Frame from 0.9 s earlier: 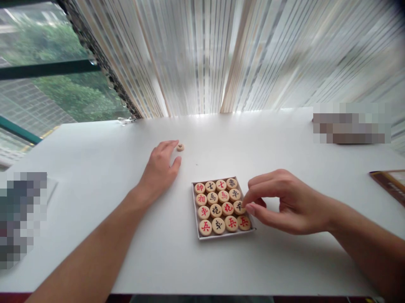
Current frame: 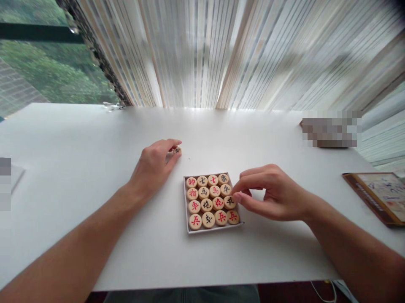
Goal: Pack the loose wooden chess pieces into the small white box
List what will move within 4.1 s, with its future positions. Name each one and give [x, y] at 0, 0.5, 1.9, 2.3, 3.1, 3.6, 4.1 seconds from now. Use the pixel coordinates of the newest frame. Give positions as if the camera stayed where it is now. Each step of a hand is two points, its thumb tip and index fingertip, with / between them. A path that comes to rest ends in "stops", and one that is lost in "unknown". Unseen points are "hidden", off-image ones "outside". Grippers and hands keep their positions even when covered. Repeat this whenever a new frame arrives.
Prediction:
round wooden chess piece with black character: [177, 151] [214, 175] [229, 188] [231, 186] [228, 183] [230, 186] [234, 195]
left hand: [179, 154]/[183, 144] [212, 184]/[218, 165] [227, 195]/[234, 190] [229, 195]/[236, 185] [232, 191]/[236, 167] [237, 200]/[241, 172] [233, 210]/[238, 190]
right hand: [234, 196]/[235, 203] [228, 193]/[228, 196] [223, 199]/[229, 194] [225, 198]/[230, 190] [232, 188]/[229, 184] [231, 194]/[227, 186] [224, 219]/[226, 200]

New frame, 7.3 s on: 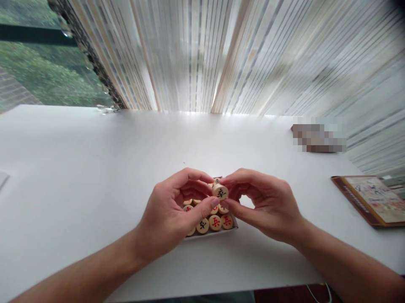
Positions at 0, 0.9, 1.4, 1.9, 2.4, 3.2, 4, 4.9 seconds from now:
round wooden chess piece with black character: [220, 192] [221, 193] [224, 194] [222, 191] [221, 196] [225, 204] [225, 201] [224, 204]
left hand: [220, 201]/[215, 187] [222, 203]/[218, 188] [224, 202]/[226, 189] [225, 201]/[223, 186] [226, 211]/[224, 190] [224, 213]/[229, 200] [225, 210]/[231, 196] [213, 203]/[227, 202]
right hand: [221, 204]/[219, 189] [220, 205]/[216, 188] [220, 204]/[215, 193] [220, 206]/[219, 206] [220, 206]/[227, 215] [223, 215]/[236, 223] [221, 217]/[236, 220] [226, 208]/[221, 198]

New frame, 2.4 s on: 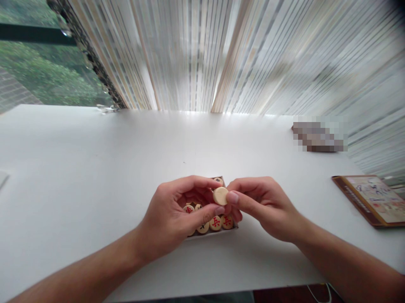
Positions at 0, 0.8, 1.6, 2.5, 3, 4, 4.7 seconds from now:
round wooden chess piece with black character: [221, 196] [225, 204] [225, 201] [224, 204] [225, 203] [230, 216] [229, 221]
left hand: [227, 211]/[225, 190] [224, 213]/[230, 200] [226, 210]/[232, 196] [213, 203]/[227, 203] [214, 204]/[218, 189] [208, 189]/[208, 180] [208, 190]/[210, 180]
right hand: [220, 206]/[227, 215] [223, 215]/[236, 223] [222, 217]/[236, 221] [226, 208]/[221, 198] [225, 212]/[224, 198] [232, 223]/[230, 215] [235, 228]/[234, 227]

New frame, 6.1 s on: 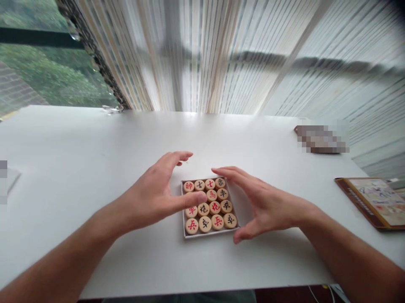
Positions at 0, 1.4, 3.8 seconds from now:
small white box of chess pieces: [208, 206] [201, 198] [201, 196]
left hand: [203, 197]/[194, 158] [178, 225]/[185, 170] [131, 250]/[124, 210]
right hand: [232, 241]/[212, 170] [225, 224]/[208, 171] [290, 137]/[294, 130]

